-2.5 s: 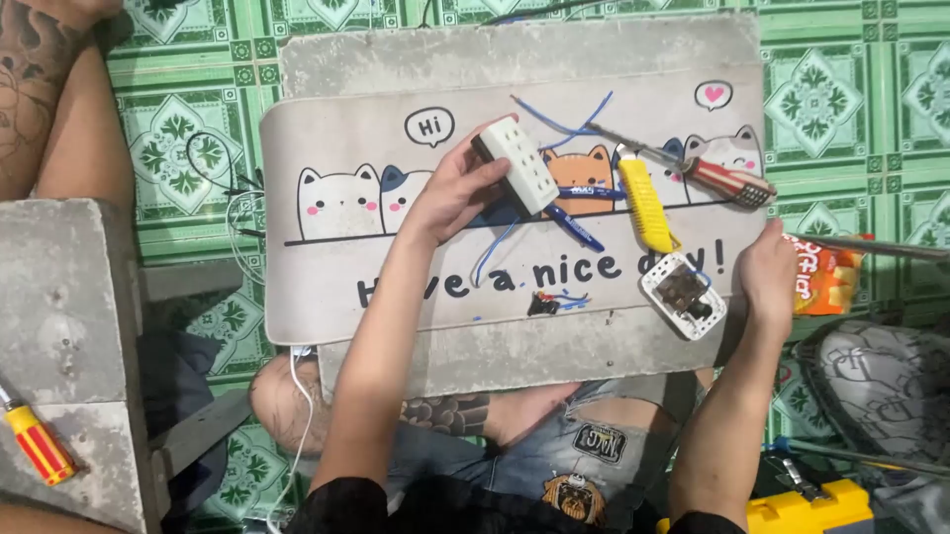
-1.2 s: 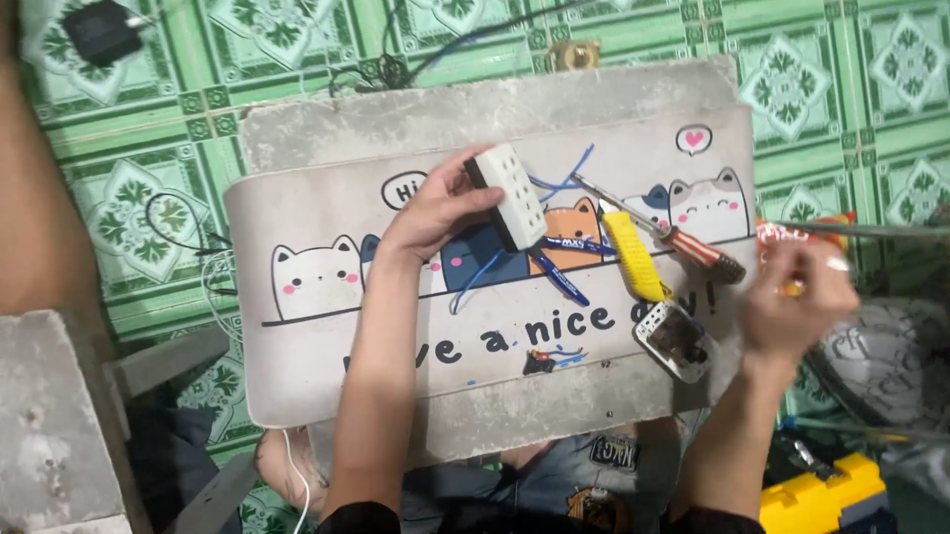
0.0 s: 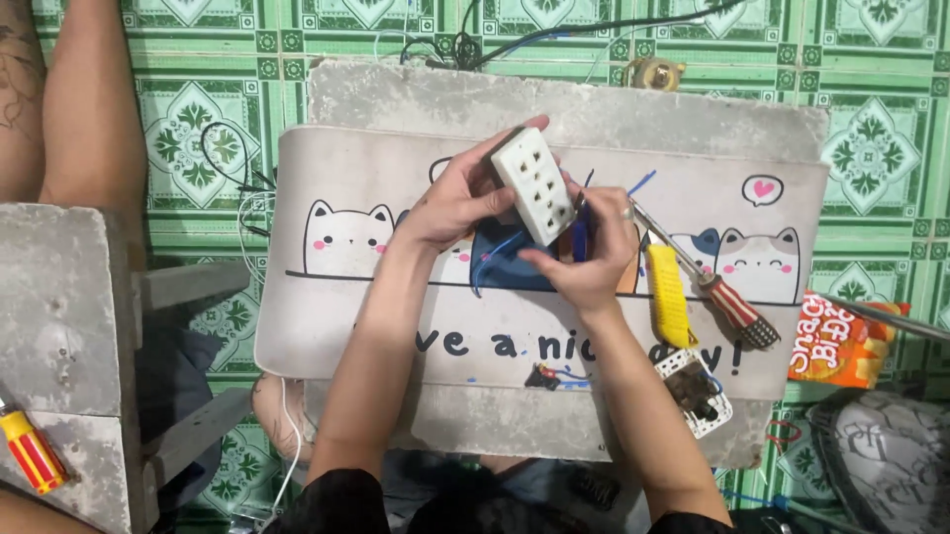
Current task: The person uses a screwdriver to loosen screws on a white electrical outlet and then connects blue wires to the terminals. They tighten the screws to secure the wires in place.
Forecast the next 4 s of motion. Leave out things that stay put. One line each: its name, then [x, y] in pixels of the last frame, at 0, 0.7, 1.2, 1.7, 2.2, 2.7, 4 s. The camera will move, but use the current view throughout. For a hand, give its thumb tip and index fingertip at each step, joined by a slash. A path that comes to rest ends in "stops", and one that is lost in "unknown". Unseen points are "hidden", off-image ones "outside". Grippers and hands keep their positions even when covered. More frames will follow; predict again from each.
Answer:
white three-socket outlet: [534, 185] [538, 183] [541, 182] [544, 182] [543, 181] [563, 193] [569, 187]
blue-handled wire cutters: [579, 230] [586, 229] [584, 227] [582, 232] [582, 233] [612, 212] [610, 213]
left hand: [526, 198]/[542, 126] [544, 212]/[565, 126] [548, 201]/[569, 139] [553, 201]/[572, 152] [556, 197]/[571, 155] [560, 207]/[564, 145] [560, 224]/[558, 162]
right hand: [517, 245]/[572, 185] [532, 218]/[580, 189] [539, 215]/[588, 190] [536, 216]/[586, 193] [533, 215]/[583, 192] [586, 208]/[598, 178] [590, 206]/[608, 174]

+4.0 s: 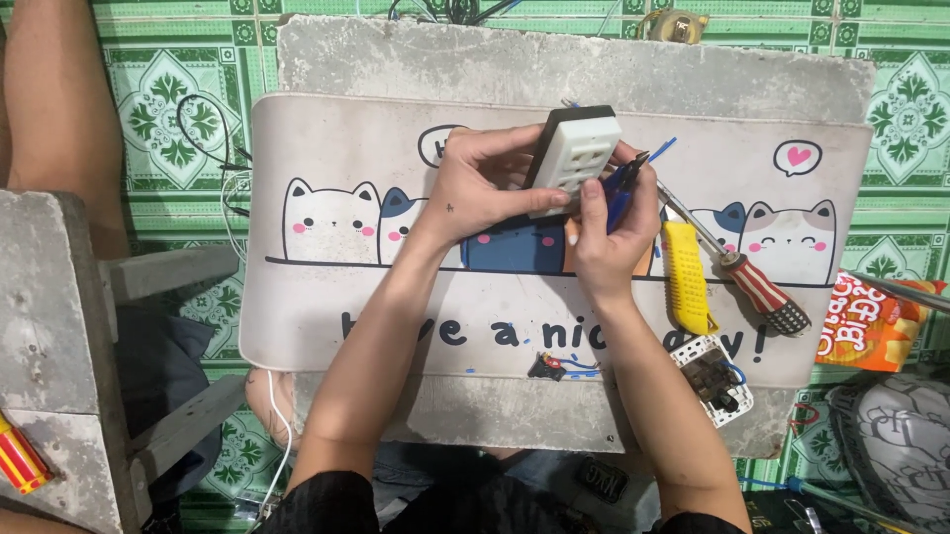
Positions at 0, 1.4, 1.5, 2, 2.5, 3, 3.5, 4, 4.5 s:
white three-socket outlet: [574, 160] [565, 158] [565, 157] [532, 110] [501, 81] [503, 85] [541, 116] [535, 109] [524, 109]
blue-handled wire cutters: [620, 190] [594, 209] [593, 211] [605, 199] [557, 292] [544, 257] stops
curved blue wire: [492, 220] [492, 220] [492, 220] [584, 157] [551, 156] [553, 161] [581, 176] [576, 165] [472, 227]
left hand: [564, 203]/[562, 131] [542, 170]/[542, 141] [541, 171]/[540, 141] [525, 144]/[504, 83] [487, 94]/[486, 51] [485, 94]/[491, 54] [523, 130]/[529, 89] [525, 125]/[526, 84] [514, 119]/[515, 70]
right hand: [597, 182]/[619, 144] [537, 199]/[607, 144] [539, 197]/[608, 145] [598, 208]/[626, 153] [548, 285]/[573, 278] [537, 191]/[556, 208] [550, 187]/[577, 174] [596, 169]/[605, 167] [757, 308]/[761, 267]

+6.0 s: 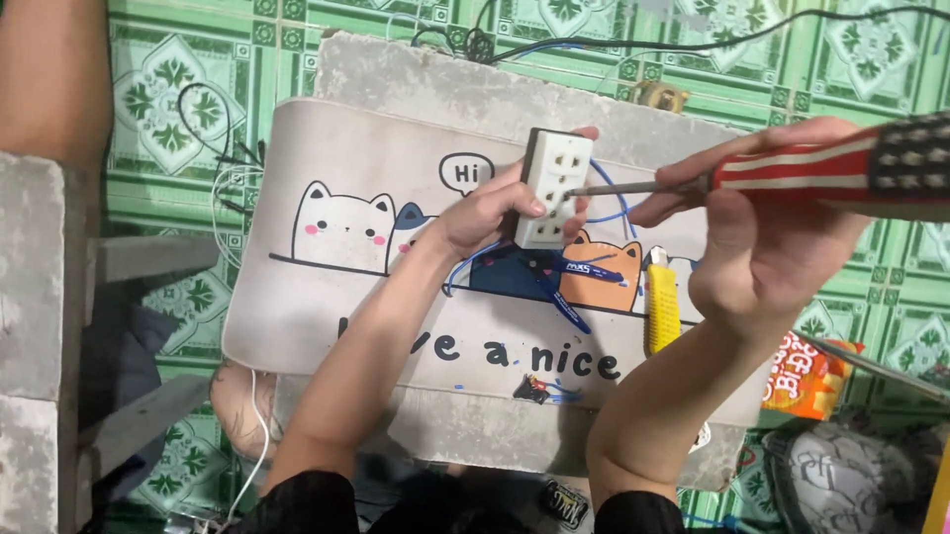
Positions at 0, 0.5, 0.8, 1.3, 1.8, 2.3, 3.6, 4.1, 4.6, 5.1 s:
flag-pattern screwdriver: [750, 178] [729, 214] [736, 212] [701, 245] [707, 213] [712, 200] [704, 176] [722, 176] [713, 176] [707, 184]
left hand: [544, 212]/[594, 134] [542, 213]/[597, 140] [545, 210]/[597, 144] [540, 214]/[597, 151] [542, 218]/[598, 161] [543, 217]/[602, 169] stops
right hand: [719, 177]/[765, 146] [696, 204]/[755, 173] [664, 197]/[714, 155] [653, 227]/[648, 200] [626, 208]/[641, 195] [628, 185]/[647, 195] [626, 170]/[651, 184] [618, 161]/[635, 163] [629, 173]/[640, 167] [615, 171]/[656, 186]

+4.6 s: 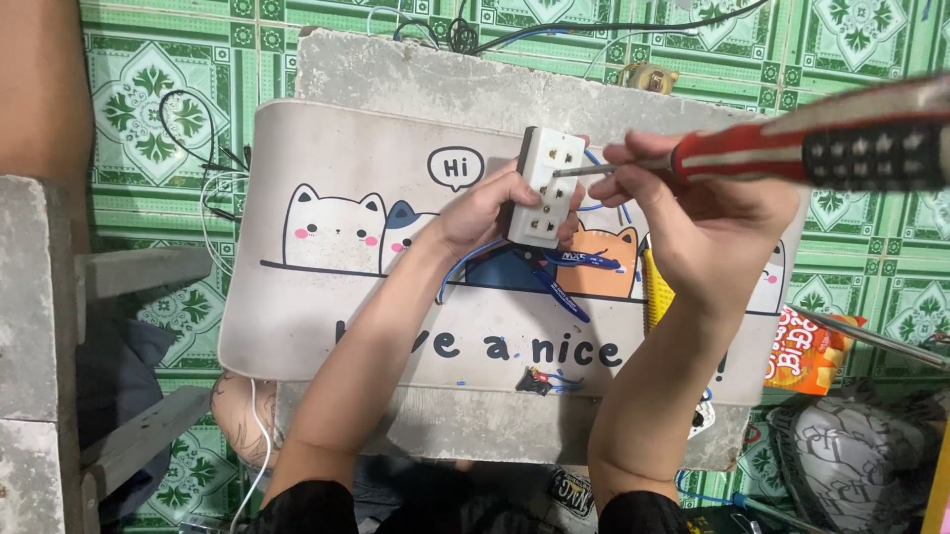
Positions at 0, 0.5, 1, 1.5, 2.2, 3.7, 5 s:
flag-pattern screwdriver: [710, 159] [704, 168] [717, 174] [703, 172] [701, 171] [714, 169] [721, 177]
left hand: [538, 202]/[589, 156] [539, 200]/[591, 158] [540, 198]/[588, 155] [538, 194]/[586, 163] [539, 195]/[589, 149] [535, 195]/[578, 178] [534, 210]/[578, 150]
right hand: [624, 160]/[634, 153] [609, 158]/[652, 172] [613, 175]/[643, 155] [619, 156]/[637, 165] [611, 159]/[654, 181] [631, 162]/[651, 128] [646, 169]/[706, 110]

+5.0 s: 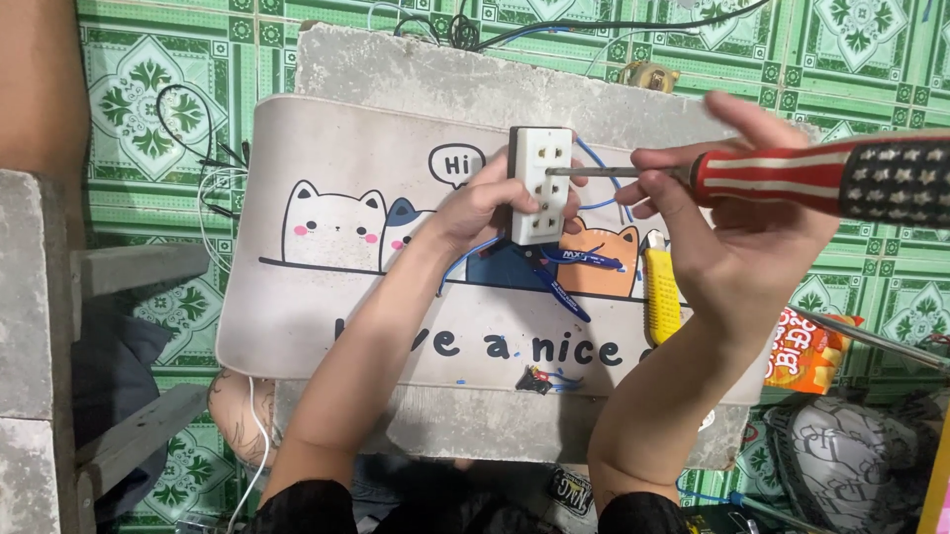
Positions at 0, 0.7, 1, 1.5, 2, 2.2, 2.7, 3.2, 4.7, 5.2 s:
white three-socket outlet: [540, 184] [531, 183] [534, 185] [528, 177] [527, 177] [527, 178] [525, 174] stops
flag-pattern screwdriver: [724, 175] [692, 178] [677, 182] [700, 195] [702, 188] [704, 189] [675, 196] [655, 194] [646, 171] [648, 165]
left hand: [534, 208]/[578, 148] [526, 208]/[571, 141] [527, 210]/[572, 141] [520, 200]/[564, 133] [519, 199]/[563, 134] [521, 198]/[562, 133] [520, 189]/[560, 138] [513, 189]/[560, 127] stops
right hand: [648, 167]/[710, 107] [616, 170]/[671, 173] [594, 162]/[663, 153] [620, 178]/[689, 167] [623, 172]/[699, 164] [628, 169]/[696, 160] [602, 204]/[641, 197] [589, 202]/[595, 193] [572, 192]/[578, 160] [566, 173]/[576, 172]

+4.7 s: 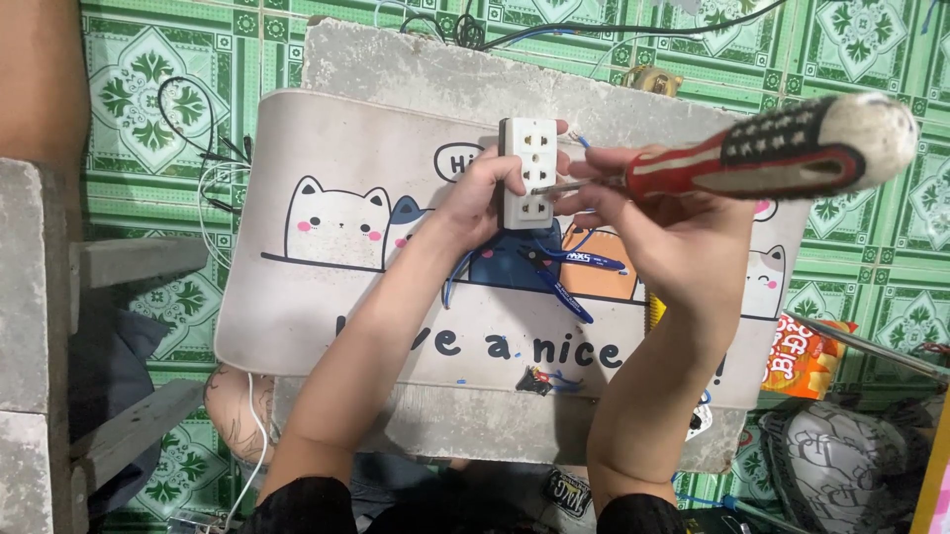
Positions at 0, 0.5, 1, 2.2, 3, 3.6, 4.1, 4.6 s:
white three-socket outlet: [527, 172] [527, 172] [526, 171] [526, 169] [519, 155] [501, 130] [545, 161] [545, 146]
flag-pattern screwdriver: [661, 174] [661, 168] [657, 169] [643, 173] [831, 136] [665, 205] [663, 215] [663, 215]
left hand: [520, 190]/[564, 127] [520, 189]/[565, 128] [519, 186]/[563, 125] [520, 185]/[561, 128] [515, 168]/[545, 108] [496, 146]/[527, 63] [543, 158]/[583, 123] [526, 135]/[565, 98]
right hand: [582, 193]/[590, 162] [576, 174]/[586, 173] [583, 178]/[584, 172] [576, 186]/[593, 179] [777, 179]/[759, 157] [677, 220]/[678, 205] [509, 233]/[567, 207] [570, 221]/[574, 202]

